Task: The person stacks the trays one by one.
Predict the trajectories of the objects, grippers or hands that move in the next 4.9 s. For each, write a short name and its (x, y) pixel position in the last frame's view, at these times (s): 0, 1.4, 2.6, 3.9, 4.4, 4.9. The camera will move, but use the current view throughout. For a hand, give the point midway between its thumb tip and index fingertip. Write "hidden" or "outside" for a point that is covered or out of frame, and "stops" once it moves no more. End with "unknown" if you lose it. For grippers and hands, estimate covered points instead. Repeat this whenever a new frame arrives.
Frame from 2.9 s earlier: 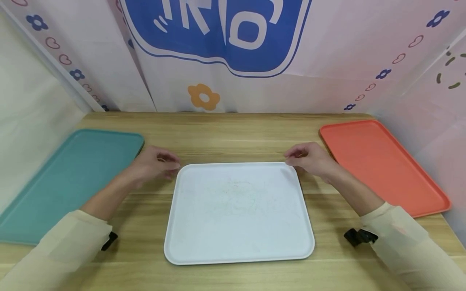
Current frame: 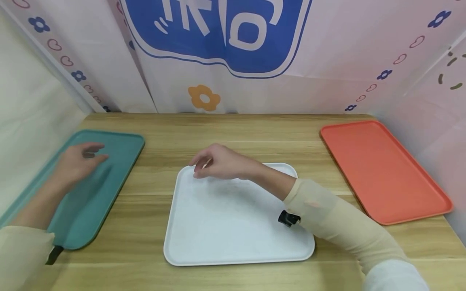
left hand: (100, 150) (70, 156) (56, 157) unknown
right hand: (187, 171) (165, 175) (150, 180) (118, 190) (112, 186) (106, 187)

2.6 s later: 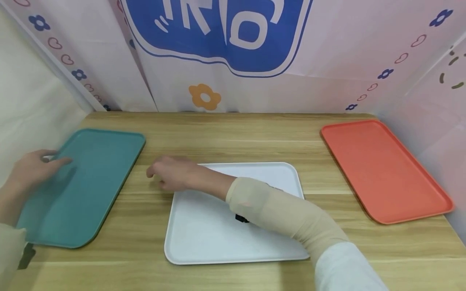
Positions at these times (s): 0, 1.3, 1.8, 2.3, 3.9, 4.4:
teal plastic tray: (72, 183) (72, 183) (72, 183) (74, 182) (74, 178) (82, 177)
right hand: (151, 179) (118, 189) (112, 185) (107, 186) (109, 183) (119, 184)

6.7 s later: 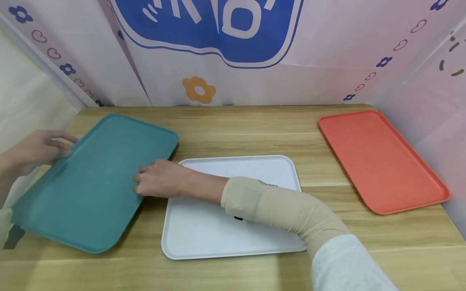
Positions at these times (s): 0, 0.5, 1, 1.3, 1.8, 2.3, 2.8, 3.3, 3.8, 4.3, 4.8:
teal plastic tray: (98, 178) (103, 177) (105, 180) (110, 178) (116, 180) (134, 177) (145, 173) (155, 169) (171, 162) (187, 150) (196, 149)
left hand: (64, 146) (69, 143) (73, 142) (79, 139) (89, 139) (105, 137) (114, 135) (123, 134) (126, 141) (124, 141) (128, 140)
right hand: (140, 189) (151, 184) (175, 140) (178, 135) (181, 138) (195, 136) (208, 134) (220, 131) (236, 129) (245, 125) (254, 125)

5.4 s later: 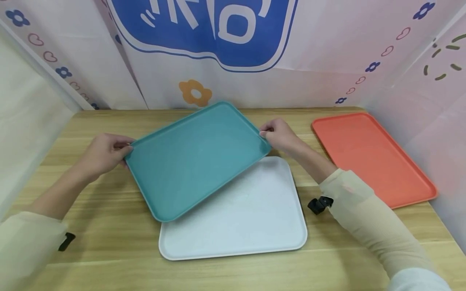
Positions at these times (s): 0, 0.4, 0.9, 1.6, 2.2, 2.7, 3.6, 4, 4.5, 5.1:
teal plastic tray: (197, 157) (198, 158) (202, 161) (207, 170) (214, 170) (219, 168) (227, 165) (227, 168) (228, 171) (230, 174)
left hand: (129, 146) (131, 145) (136, 143) (143, 141) (148, 140) (150, 141) (157, 147) (159, 147) (161, 147) (164, 148)
right hand: (254, 132) (254, 133) (253, 135) (255, 138) (262, 136) (267, 137) (276, 143) (276, 146) (277, 151) (278, 146)

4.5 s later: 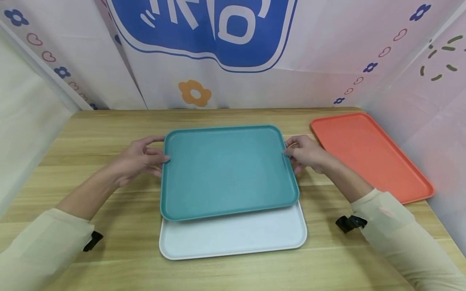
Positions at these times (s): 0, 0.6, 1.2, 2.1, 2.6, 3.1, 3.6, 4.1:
teal plastic tray: (228, 171) (229, 174) (230, 178) (232, 185) (232, 189) (232, 190) (232, 194) (232, 196)
left hand: (161, 147) (164, 148) (165, 147) (169, 155) (169, 158) (169, 160) (169, 162) (169, 164)
right hand: (276, 151) (278, 146) (278, 145) (280, 151) (279, 154) (281, 158) stops

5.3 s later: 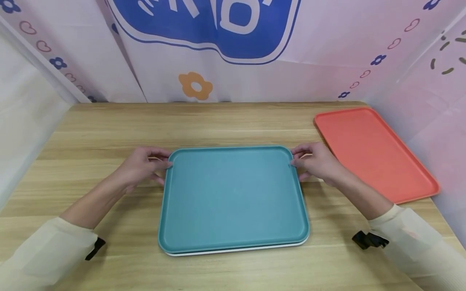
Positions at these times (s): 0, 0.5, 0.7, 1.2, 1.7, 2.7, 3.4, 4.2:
left hand: (167, 160) (168, 161) (168, 161) (169, 162) (170, 161) (184, 149) (231, 159) (272, 168)
right hand: (283, 158) (283, 159) (283, 158) (282, 158) (283, 158) (325, 143) (356, 140) (372, 140)

